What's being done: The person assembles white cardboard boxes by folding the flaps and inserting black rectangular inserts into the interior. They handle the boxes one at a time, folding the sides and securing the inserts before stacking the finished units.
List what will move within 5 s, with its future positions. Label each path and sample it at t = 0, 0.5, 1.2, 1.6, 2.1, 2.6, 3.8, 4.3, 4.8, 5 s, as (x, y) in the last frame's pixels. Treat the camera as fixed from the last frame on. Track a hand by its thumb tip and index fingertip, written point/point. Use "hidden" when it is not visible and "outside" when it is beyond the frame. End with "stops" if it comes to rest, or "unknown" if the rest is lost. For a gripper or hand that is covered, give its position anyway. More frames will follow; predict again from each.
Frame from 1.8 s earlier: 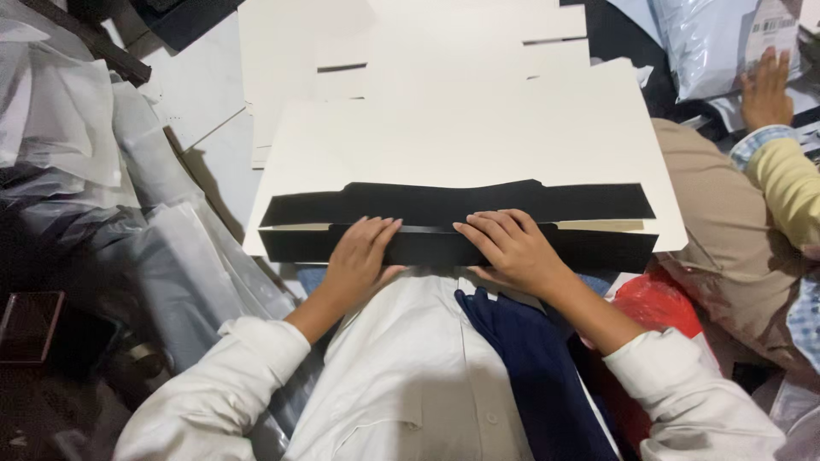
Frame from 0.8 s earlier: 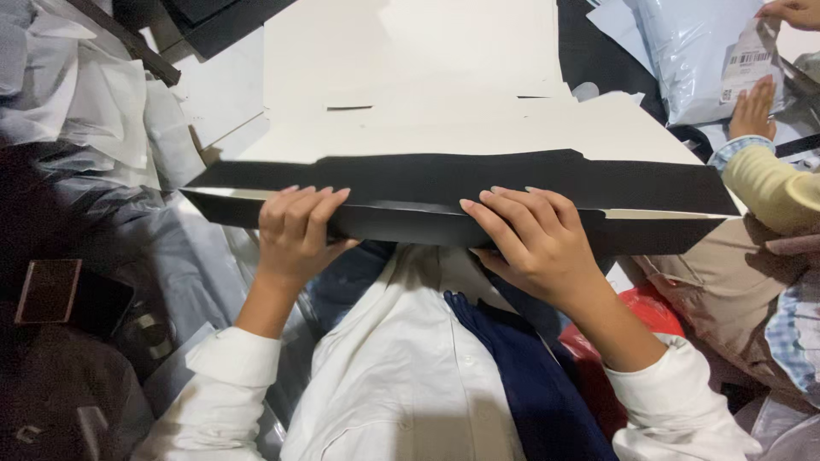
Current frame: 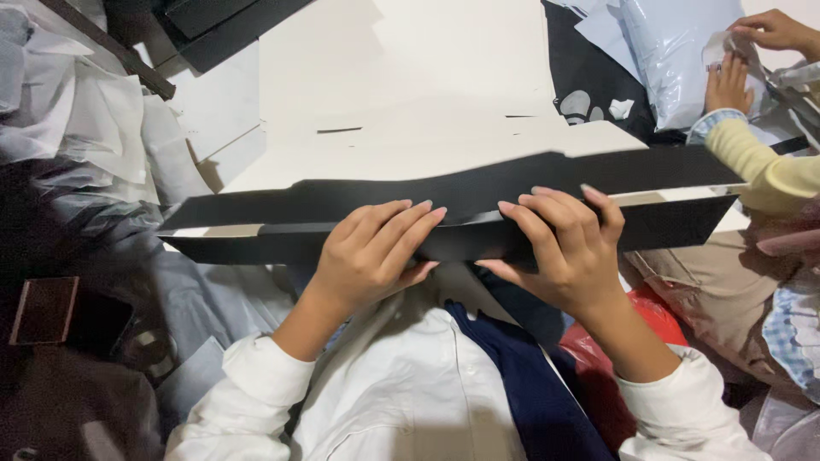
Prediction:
white cardboard box blank with black flaps: (451, 179) (452, 183) (459, 188) (459, 191) (471, 191) (484, 189) (476, 188) (473, 197) stops
left hand: (434, 252)/(438, 209) (439, 247)/(449, 211) (448, 245)/(446, 228) (447, 248)/(446, 235) (419, 238)/(424, 225) (413, 220)/(409, 210) (414, 241)/(403, 213) (454, 305)/(449, 234) (468, 289)/(446, 216) (459, 287)/(445, 216)
right hand: (480, 256)/(509, 208) (520, 251)/(523, 225) (540, 248)/(545, 232) (528, 256)/(530, 242) (530, 243)/(524, 233) (522, 226)/(522, 216) (457, 244)/(455, 239) (484, 287)/(479, 228) (494, 280)/(468, 225) (492, 276)/(464, 223)

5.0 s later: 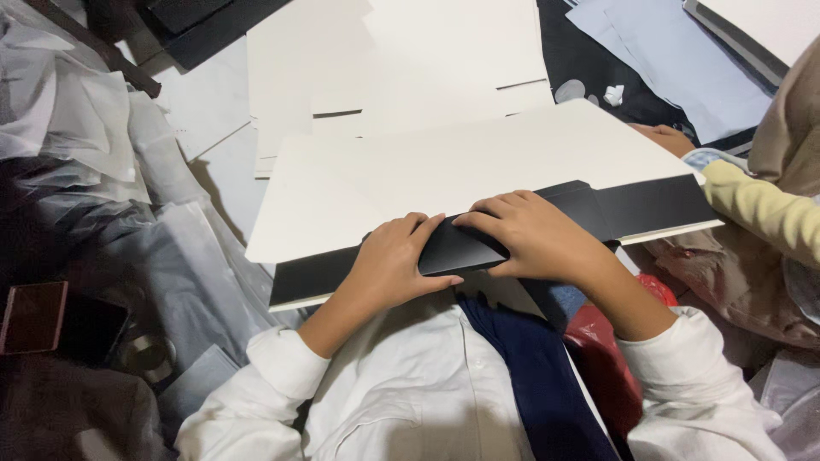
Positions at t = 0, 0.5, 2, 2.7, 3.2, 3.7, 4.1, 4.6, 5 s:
white cardboard box blank with black flaps: (468, 192) (460, 192) (464, 183) (465, 184) (441, 187) (436, 190) (433, 189) (434, 192) (434, 197)
left hand: (457, 284)/(440, 214) (444, 279)/(438, 222) (412, 237)/(413, 228) (432, 252)/(439, 233) (417, 252)/(414, 246) (409, 249)/(414, 243) (407, 251)/(415, 242) stops
right hand: (489, 272)/(458, 220) (461, 274)/(445, 232) (494, 214)/(486, 211) (476, 245)/(457, 232) (491, 248)/(478, 235) (507, 241)/(503, 235) (531, 241)/(512, 233) (547, 255)/(536, 240) (557, 257)/(544, 243)

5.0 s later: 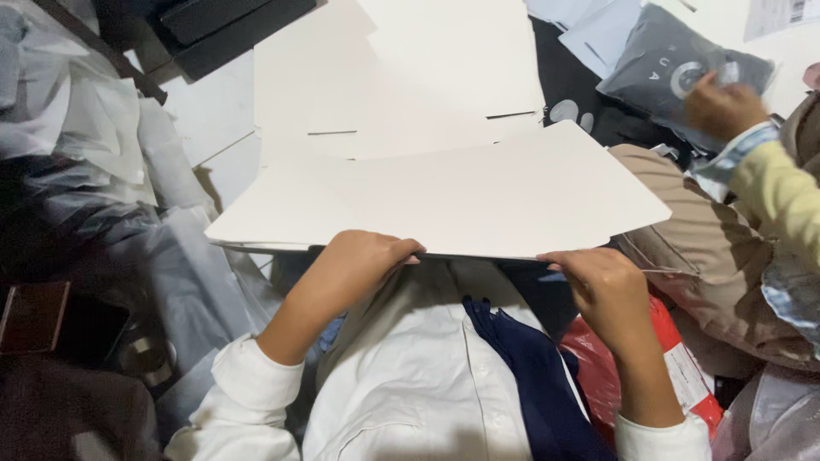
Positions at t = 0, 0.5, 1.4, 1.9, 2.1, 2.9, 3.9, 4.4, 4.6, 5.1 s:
white cardboard box blank with black flaps: (438, 201) (446, 193) (441, 183) (439, 196) (440, 197) (451, 191) (459, 189) stops
left hand: (408, 258)/(420, 248) (461, 377)/(508, 356) (455, 332)/(489, 272) (430, 278)/(432, 221) (435, 274)/(435, 227) (436, 272)/(434, 253) (401, 254)/(403, 241) (386, 244)/(389, 235) stops
right hand: (558, 263)/(545, 249) (517, 289)/(519, 257) (455, 273)/(468, 237) (447, 235)/(457, 229) (448, 236)/(451, 232) (463, 273)/(455, 253) (490, 264)/(476, 241) (496, 262)/(477, 237) stops

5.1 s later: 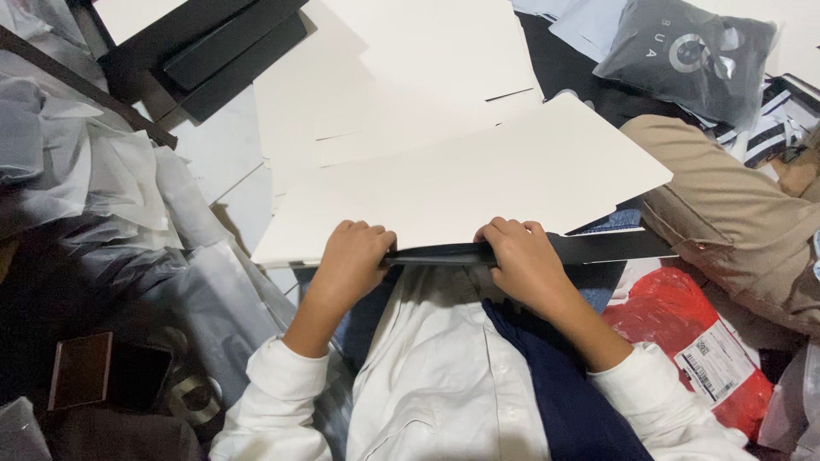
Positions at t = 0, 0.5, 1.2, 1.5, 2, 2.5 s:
white cardboard box blank with black flaps: (455, 196) (446, 209) (442, 210) (442, 213) (438, 212) (445, 206)
left hand: (388, 262)/(388, 252) (435, 277)/(439, 269) (435, 279)/(440, 272) (430, 276)/(435, 270) (429, 276)/(434, 271) (452, 283)/(442, 247)
right hand: (502, 264)/(481, 244) (486, 287)/(470, 257) (504, 284)/(488, 270) (521, 277)/(512, 266) (528, 283)/(517, 270) (538, 271)/(522, 238)

